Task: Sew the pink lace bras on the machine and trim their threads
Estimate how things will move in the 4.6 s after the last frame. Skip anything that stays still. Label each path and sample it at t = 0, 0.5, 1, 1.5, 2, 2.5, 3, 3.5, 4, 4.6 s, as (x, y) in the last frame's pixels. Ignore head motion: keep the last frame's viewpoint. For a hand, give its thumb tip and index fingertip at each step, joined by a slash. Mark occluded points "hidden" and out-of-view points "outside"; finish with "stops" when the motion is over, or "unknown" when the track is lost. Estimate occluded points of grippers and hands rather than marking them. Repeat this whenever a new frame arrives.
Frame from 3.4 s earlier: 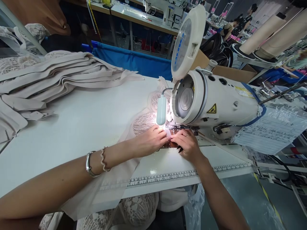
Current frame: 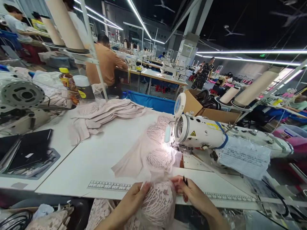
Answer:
pink lace bra: (158, 179) (156, 180) (159, 178) (151, 179) (170, 188) (173, 184) (175, 188) stops
black thread snips: (185, 182) (164, 179) (167, 175) (157, 186) (180, 181) (176, 157) (176, 160) (173, 162) (173, 162) (177, 163)
left hand: (153, 183)/(147, 199) (156, 178)/(145, 191) (152, 177)/(154, 195) (144, 150)/(142, 146) (165, 183)/(173, 175) (169, 160)/(170, 163) (172, 167)/(171, 158) (171, 167)/(171, 156) (171, 167)/(171, 154) (167, 170)/(173, 163)
right hand: (178, 177)/(171, 186) (157, 173)/(162, 185) (160, 171)/(164, 181) (156, 187)/(156, 191) (174, 185)/(180, 191) (175, 154)/(174, 157) (175, 157)/(174, 159) (174, 158)/(170, 154) (176, 160)/(171, 153) (178, 161)/(173, 155)

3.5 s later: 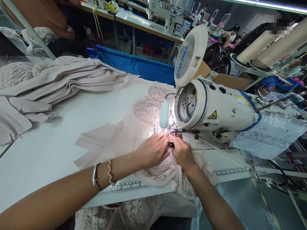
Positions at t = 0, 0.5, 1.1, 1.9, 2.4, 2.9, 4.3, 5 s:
pink lace bra: (172, 169) (173, 169) (174, 168) (170, 161) (170, 166) (170, 158) (172, 154) (171, 147)
black thread snips: (171, 145) (171, 144) (176, 145) (171, 141) (181, 166) (176, 148) (184, 148) (180, 146)
left hand: (169, 151)/(169, 138) (168, 151)/(168, 135) (164, 155)/(171, 145) (164, 145)/(162, 142) (165, 154)/(166, 151) (168, 152)/(163, 152) (170, 151)/(164, 143) (169, 150)/(167, 139)
right hand: (172, 140)/(167, 136) (174, 142)/(168, 133) (176, 143)/(171, 137) (177, 140)/(168, 135) (177, 155)/(181, 164) (179, 147)/(169, 134) (180, 148)/(178, 141) (183, 144)/(171, 138)

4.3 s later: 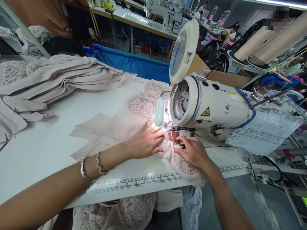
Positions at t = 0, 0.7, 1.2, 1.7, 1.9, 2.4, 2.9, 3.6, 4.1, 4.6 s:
pink lace bra: (146, 102) (146, 102) (146, 102) (114, 88) (91, 75) (84, 72) hidden hidden hidden hidden
pink lace bra: (169, 152) (168, 145) (166, 141) stops
black thread snips: (181, 146) (177, 144) (177, 140) (160, 170) (136, 146) (139, 111) (148, 185) outside (186, 202) outside
left hand: (166, 149)/(161, 141) (165, 148)/(164, 137) (160, 132)/(159, 132) (115, 67)/(126, 75) (69, 53)/(94, 54) (47, 43)/(83, 44) (86, 215)/(116, 174) outside (126, 218)/(111, 225) (150, 208)/(133, 218)
right hand: (177, 146)/(175, 139) (180, 142)/(168, 137) (177, 137)/(172, 132) (151, 166)/(146, 169) (138, 134)/(135, 152) (140, 101)/(139, 111) (136, 172)/(135, 179) outside (179, 210)/(187, 213) outside

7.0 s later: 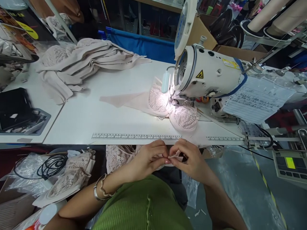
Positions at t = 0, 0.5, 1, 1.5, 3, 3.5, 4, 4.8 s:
pink lace bra: (161, 162) (169, 159) (171, 158) (174, 157) (175, 159) (168, 156) (162, 157) (160, 157)
black thread snips: (183, 157) (193, 155) (195, 151) (194, 150) (183, 143) (220, 158) (213, 145) (175, 151)
left hand: (170, 158)/(167, 165) (168, 154)/(164, 160) (169, 153)/(159, 158) (172, 157)/(171, 152) (179, 148)/(173, 146) (150, 150)/(152, 152) (148, 151)/(149, 144) (155, 151)/(155, 148)
right hand: (168, 158)/(171, 157) (182, 153)/(182, 156) (182, 150)/(191, 154) (180, 148)/(188, 148) (177, 142)/(179, 148) (210, 151)/(205, 154) (205, 142)/(203, 145) (171, 147)/(168, 148)

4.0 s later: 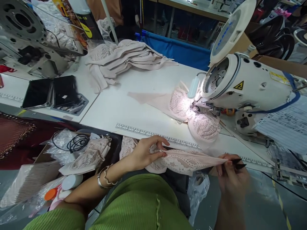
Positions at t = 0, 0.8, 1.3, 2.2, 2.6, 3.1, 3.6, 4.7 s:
pink lace bra: (180, 162) (177, 161) (154, 179) (131, 147) (135, 147) (138, 145) (158, 170) (151, 147)
black thread snips: (237, 164) (191, 159) (194, 175) (159, 139) (159, 150) (157, 149) hidden (203, 120)
left hand: (166, 152)/(167, 146) (172, 154)/(172, 151) (133, 191)/(122, 199) (111, 123)/(112, 125) (113, 124)/(112, 124) (113, 125)/(113, 126) (139, 153)/(139, 153) (183, 116)/(183, 120)
right hand: (228, 158)/(224, 160) (188, 154)/(184, 154) (184, 169)/(181, 174) (159, 137)/(159, 139) (166, 144)/(156, 136) (163, 144)/(155, 140) (194, 170)/(189, 164) (204, 118)/(203, 117)

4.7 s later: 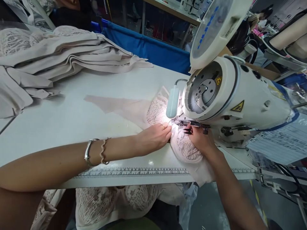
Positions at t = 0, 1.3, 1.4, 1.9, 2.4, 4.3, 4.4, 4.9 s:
pink lace bra: (172, 131) (171, 130) (172, 131) (172, 131) (172, 132) (158, 121) (158, 119) (158, 117)
black thread snips: (188, 131) (183, 129) (185, 129) (188, 130) (183, 137) (183, 142) stops
right hand: (189, 130)/(188, 128) (177, 131)/(181, 130) (177, 130)/(182, 130) (179, 130)/(187, 134) (190, 136)/(175, 127) (185, 133)/(172, 131) stops

